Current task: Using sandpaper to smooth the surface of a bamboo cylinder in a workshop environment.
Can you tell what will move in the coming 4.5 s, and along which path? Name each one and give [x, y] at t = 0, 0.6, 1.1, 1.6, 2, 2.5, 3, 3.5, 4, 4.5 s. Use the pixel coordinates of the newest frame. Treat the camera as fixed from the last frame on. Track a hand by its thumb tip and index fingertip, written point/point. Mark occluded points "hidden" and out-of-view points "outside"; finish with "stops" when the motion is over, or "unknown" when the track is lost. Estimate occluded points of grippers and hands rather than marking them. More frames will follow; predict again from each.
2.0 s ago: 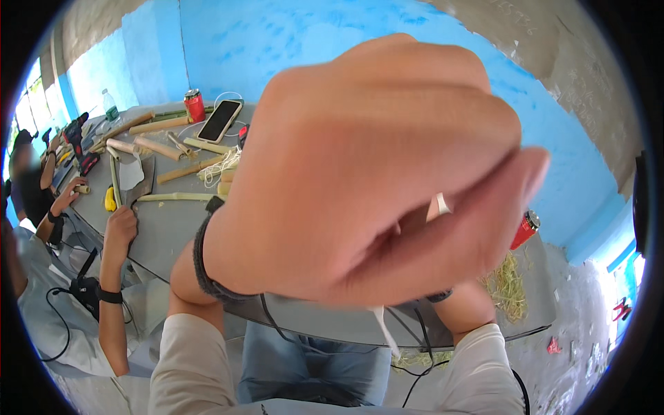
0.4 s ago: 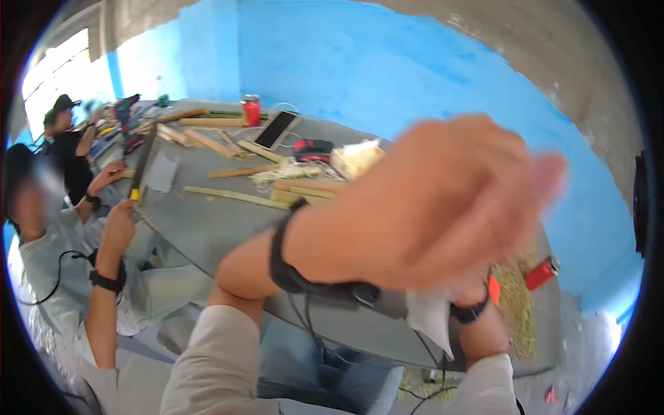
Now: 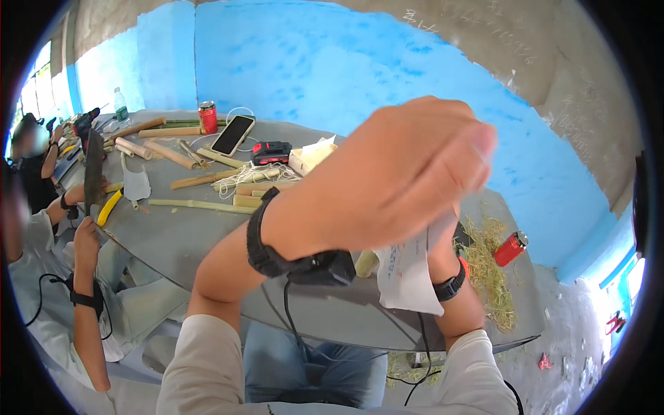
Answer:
thick bamboo cylinder: [366, 264] [388, 217] [379, 142] [370, 198] [377, 205] [369, 197] [354, 203] [374, 176] [362, 185] [365, 183]
white printed sandpaper sheet: [410, 265] [374, 254] [408, 174] [420, 211] [405, 214] [423, 208] [386, 209] [439, 194] [421, 192] [412, 192]
left hand: [482, 140]/[462, 175] [446, 149]/[449, 149] [382, 89]/[344, 100] [362, 180]/[319, 189] [364, 224]/[357, 185] [323, 204]/[323, 177] [333, 214]/[329, 196] [326, 178]/[332, 154] [324, 197]/[319, 178] [336, 181]/[328, 164]
right hand: [433, 159]/[393, 152] [415, 189]/[365, 218] [371, 178]/[408, 163] [392, 241]/[411, 210] [385, 237]/[406, 202] [406, 226]/[427, 202] [380, 226]/[395, 196] [425, 212]/[443, 196] [407, 208]/[425, 192] [409, 203]/[426, 188]

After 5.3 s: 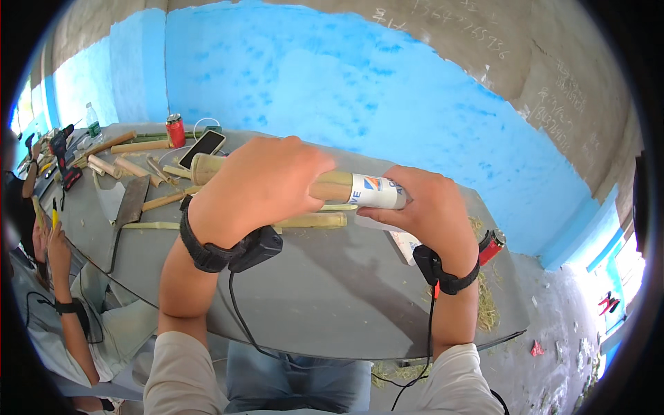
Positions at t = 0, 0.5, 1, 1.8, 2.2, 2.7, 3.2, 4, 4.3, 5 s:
thick bamboo cylinder: [330, 186] [324, 181] [332, 164] [327, 156] [338, 159] [325, 179] [327, 168] [325, 177] [325, 180] [339, 173]
white printed sandpaper sheet: [379, 195] [361, 197] [382, 182] [400, 177] [417, 181] [380, 196] [419, 187] [389, 193] [394, 197] [416, 195]
left hand: [311, 193]/[317, 170] [299, 192]/[303, 168] [314, 183]/[308, 161] [305, 169]/[299, 143] [316, 177]/[298, 149] [323, 192]/[294, 172] [312, 193]/[281, 170] [336, 192]/[283, 181] [336, 200]/[285, 183] [299, 178]/[302, 158]
right hand: [371, 209]/[389, 188] [361, 206]/[365, 167] [388, 206]/[380, 142] [403, 188]/[404, 143] [413, 190]/[419, 156] [395, 201]/[393, 170] [412, 192]/[416, 165] [400, 200]/[398, 171] [395, 208]/[395, 181] [404, 204]/[409, 178]

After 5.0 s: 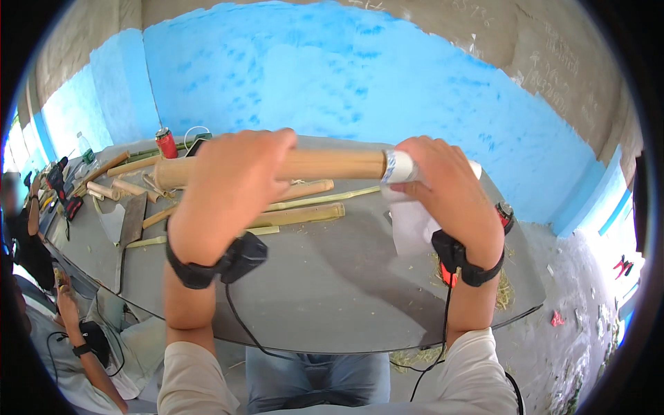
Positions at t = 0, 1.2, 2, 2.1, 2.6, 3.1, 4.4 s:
thick bamboo cylinder: [320, 164] [321, 169] [300, 166] [299, 168] [290, 165] [293, 151] [297, 174]
white printed sandpaper sheet: [405, 176] [368, 188] [360, 179] [361, 182] [342, 177] [375, 146] [344, 185]
left hand: [279, 175]/[279, 154] [306, 178]/[296, 155] [281, 177]/[276, 157] [281, 178]/[277, 158] [278, 180]/[260, 163] [284, 171]/[261, 152] [282, 187]/[271, 166]
right hand: [393, 187]/[395, 159] [368, 189]/[377, 161] [359, 183]/[388, 167] [363, 182]/[384, 164] [359, 182]/[357, 152] [424, 176]/[395, 123] [360, 187]/[352, 149]

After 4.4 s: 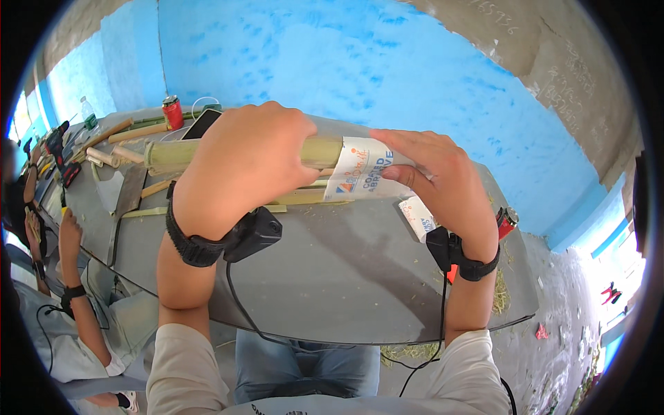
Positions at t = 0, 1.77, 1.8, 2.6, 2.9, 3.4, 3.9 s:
thick bamboo cylinder: [317, 153] [311, 135] [313, 136] [304, 158] [308, 160] [313, 142] [248, 154]
white printed sandpaper sheet: [367, 169] [402, 140] [395, 143] [347, 184] [350, 178] [387, 159] [365, 162]
left hand: [301, 165]/[290, 141] [288, 155]/[290, 126] [292, 155]/[293, 126] [290, 166]/[294, 138] [296, 168]/[299, 141] [297, 160]/[293, 132] [299, 158]/[304, 132]
right hand: [383, 173]/[379, 134] [417, 159]/[402, 116] [413, 161]/[396, 119] [391, 172]/[366, 141] [391, 170]/[372, 138] [397, 165]/[382, 126] [394, 168]/[371, 130]

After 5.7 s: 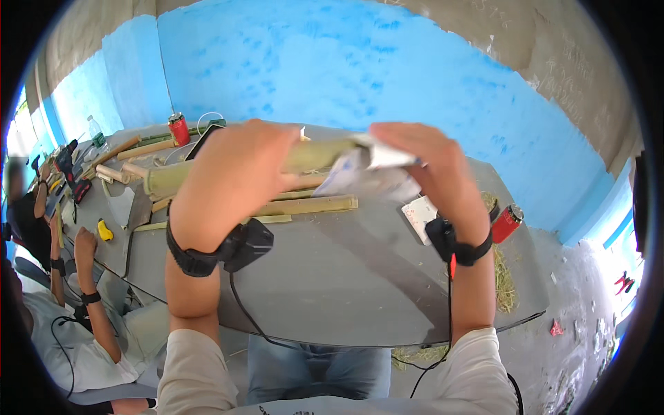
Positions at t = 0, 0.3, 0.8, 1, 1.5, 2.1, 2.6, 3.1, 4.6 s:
thick bamboo cylinder: [303, 157] [305, 160] [308, 165] [302, 156] [297, 167] [297, 171] [304, 160] [292, 155] [365, 140]
white printed sandpaper sheet: [376, 168] [377, 165] [366, 173] [389, 162] [364, 183] [362, 190] [365, 166] [382, 164] [450, 102]
left hand: [297, 179]/[294, 153] [297, 175]/[289, 150] [287, 176]/[279, 153] [284, 176]/[278, 149] [288, 178]/[287, 150] [284, 182]/[284, 154] [276, 175]/[271, 150] [274, 173]/[266, 148] [366, 163]/[342, 143]
right hand: [394, 168]/[373, 135] [399, 168]/[377, 137] [396, 169]/[380, 141] [404, 167]/[386, 135] [391, 165]/[378, 140] [386, 172]/[369, 144] [376, 177]/[364, 137] [394, 165]/[380, 135] [478, 108]/[452, 95]

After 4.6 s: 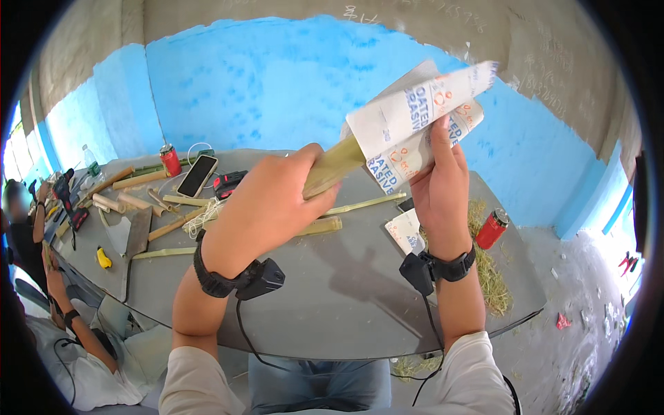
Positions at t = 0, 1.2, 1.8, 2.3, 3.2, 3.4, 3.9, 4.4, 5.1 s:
thick bamboo cylinder: [334, 166] [351, 169] [358, 185] [352, 179] [346, 183] [353, 178] [349, 183] [339, 179] [349, 183]
white printed sandpaper sheet: [415, 119] [413, 156] [451, 147] [474, 144] [433, 150] [479, 142] [434, 152] stops
left hand: [336, 187]/[315, 170] [341, 198]/[329, 175] [346, 209]/[335, 184] [326, 207]/[306, 187] [326, 208]/[313, 186] [318, 206]/[307, 182] [323, 208]/[313, 185] [320, 209]/[310, 182] [335, 212]/[319, 192]
right hand: [442, 121]/[417, 112] [459, 124]/[414, 103] [464, 120]/[445, 118] [494, 119]/[476, 115] [465, 121]/[447, 117] [494, 118]/[475, 113] [463, 122]/[442, 118] [465, 116]/[446, 112] [463, 121]/[441, 119]

